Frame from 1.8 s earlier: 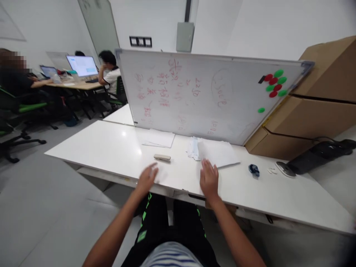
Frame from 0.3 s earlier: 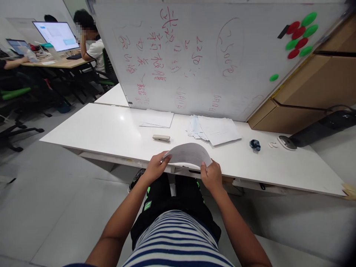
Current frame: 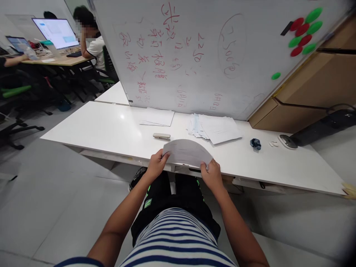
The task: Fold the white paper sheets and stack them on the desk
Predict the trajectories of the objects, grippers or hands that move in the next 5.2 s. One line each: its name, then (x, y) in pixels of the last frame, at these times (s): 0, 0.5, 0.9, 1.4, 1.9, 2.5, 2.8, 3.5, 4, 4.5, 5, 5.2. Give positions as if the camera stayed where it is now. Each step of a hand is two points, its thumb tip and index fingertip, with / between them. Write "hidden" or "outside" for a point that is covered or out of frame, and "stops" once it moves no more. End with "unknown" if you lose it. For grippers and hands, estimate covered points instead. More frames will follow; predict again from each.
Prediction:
white printed paper sheets: (187, 152) (190, 169) (183, 165) (184, 162) (184, 163) (187, 165) (185, 168) (184, 166) (192, 170) (181, 176) (185, 148) (188, 151)
left hand: (169, 153)/(170, 151) (190, 172)/(185, 150) (193, 185)/(194, 161) (173, 152)/(167, 142) (167, 152)/(171, 152) (198, 198)/(195, 172) (185, 174)/(184, 178) (143, 147)/(142, 149) (179, 173)/(180, 169) (169, 177)/(172, 175) (175, 153)/(175, 151) (175, 155)/(177, 154)
right hand: (202, 162)/(201, 158) (194, 180)/(190, 181) (192, 174)/(189, 176) (194, 180)/(188, 180) (194, 179)/(189, 183) (192, 178)/(190, 176) (191, 180)/(189, 177) (198, 181)/(196, 178) (214, 172)/(200, 168) (194, 177)/(191, 174) (192, 157)/(192, 155) (196, 162)/(195, 158)

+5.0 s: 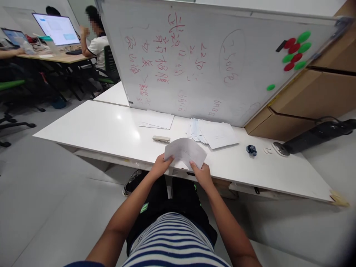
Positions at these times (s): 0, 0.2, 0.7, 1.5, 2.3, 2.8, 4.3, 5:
white printed paper sheets: (185, 151) (188, 155) (189, 155) (189, 153) (189, 153) (189, 154) (197, 162) (193, 157)
left hand: (176, 156)/(175, 154) (175, 158)/(177, 157) (169, 129)/(169, 126) (168, 130)/(167, 128) (168, 131)/(168, 129) (168, 131)/(168, 129) (168, 131)/(167, 129) (169, 132)/(169, 133)
right hand: (192, 161)/(191, 159) (196, 166)/(194, 162) (201, 159)/(202, 157) (200, 157)/(199, 156) (198, 156)/(197, 155) (198, 156)/(197, 156) (210, 165)/(208, 164) (203, 161)/(203, 161)

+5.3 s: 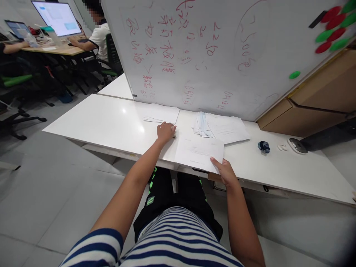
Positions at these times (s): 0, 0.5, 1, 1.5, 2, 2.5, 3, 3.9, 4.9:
white printed paper sheets: (200, 153) (207, 147) (168, 107) (163, 114) stops
white printed paper sheets: (228, 129) (228, 129) (228, 129) (228, 129) (228, 129) (220, 132) (196, 152) (195, 162) (193, 153)
left hand: (175, 126)/(174, 127) (167, 137)/(164, 131) (167, 137)/(163, 132) (167, 137)/(163, 133) (164, 135)/(162, 131) (164, 136)/(163, 131) (165, 165)/(169, 167) (176, 155)/(180, 154) (176, 156)/(177, 155)
right hand: (211, 157)/(210, 156) (215, 155)/(214, 153) (174, 112)/(175, 113) (185, 118)/(190, 115) (214, 137)/(220, 132) (206, 144)/(204, 143) (193, 171)/(193, 160) (223, 166)/(221, 163) (207, 167)/(206, 170)

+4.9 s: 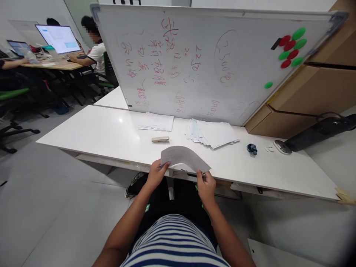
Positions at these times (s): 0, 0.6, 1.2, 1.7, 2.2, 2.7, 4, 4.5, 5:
white printed paper sheets: (185, 157) (188, 170) (192, 169) (192, 170) (183, 170) (182, 169) (183, 159) (185, 163) (194, 169)
left hand: (169, 161)/(170, 160) (170, 158)/(165, 150) (175, 165)/(173, 166) (179, 177)/(176, 171) (158, 157)/(158, 156) (165, 164)/(164, 160) (170, 161)/(170, 158) (170, 162)/(170, 158) (167, 135)/(166, 135)
right hand: (199, 170)/(198, 174) (189, 185)/(183, 189) (194, 183)/(191, 191) (196, 186)/(193, 191) (195, 187)/(193, 194) (202, 181)/(193, 182) (198, 168)/(196, 165) (198, 174)/(196, 171) (207, 179)/(205, 176)

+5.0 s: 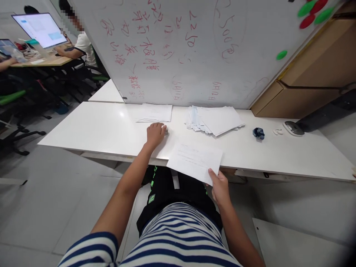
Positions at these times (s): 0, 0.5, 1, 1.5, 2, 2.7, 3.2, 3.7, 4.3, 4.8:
white printed paper sheets: (195, 159) (187, 146) (186, 146) (185, 147) (185, 147) (186, 146) (185, 146) (188, 147) stops
right hand: (210, 169)/(207, 166) (200, 149)/(198, 148) (199, 149)/(197, 147) (199, 149)/(197, 147) (199, 149)/(197, 147) (199, 149)/(197, 148) (198, 150)/(197, 148) (202, 150)/(201, 145) stops

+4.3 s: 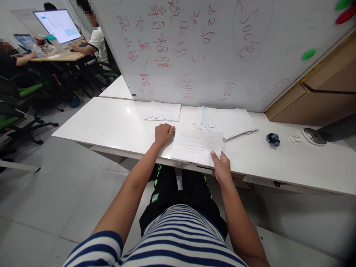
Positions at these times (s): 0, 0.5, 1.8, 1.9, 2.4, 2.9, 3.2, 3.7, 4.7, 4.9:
white printed paper sheets: (197, 146) (197, 147) (163, 111) stops
white paper sheets: (233, 122) (233, 122) (233, 122) (233, 122) (233, 122) (233, 122) (233, 122) (232, 123) (200, 156) (198, 165)
left hand: (173, 127)/(172, 132) (173, 127)/(171, 133) (178, 134)/(172, 132) (178, 134)/(172, 132) (178, 133)/(172, 132) (178, 133)/(171, 131) (178, 133)/(172, 132) (178, 133)/(172, 132) (190, 174)/(194, 164) (177, 171)/(186, 168)
right hand: (212, 152)/(212, 147) (212, 152)/(211, 147) (189, 120)/(190, 115) (201, 123)/(202, 118) (216, 133)/(221, 128) (217, 132)/(220, 130) (218, 132)/(221, 128) (224, 131)/(222, 131) (222, 169)/(217, 178) (222, 171)/(216, 176)

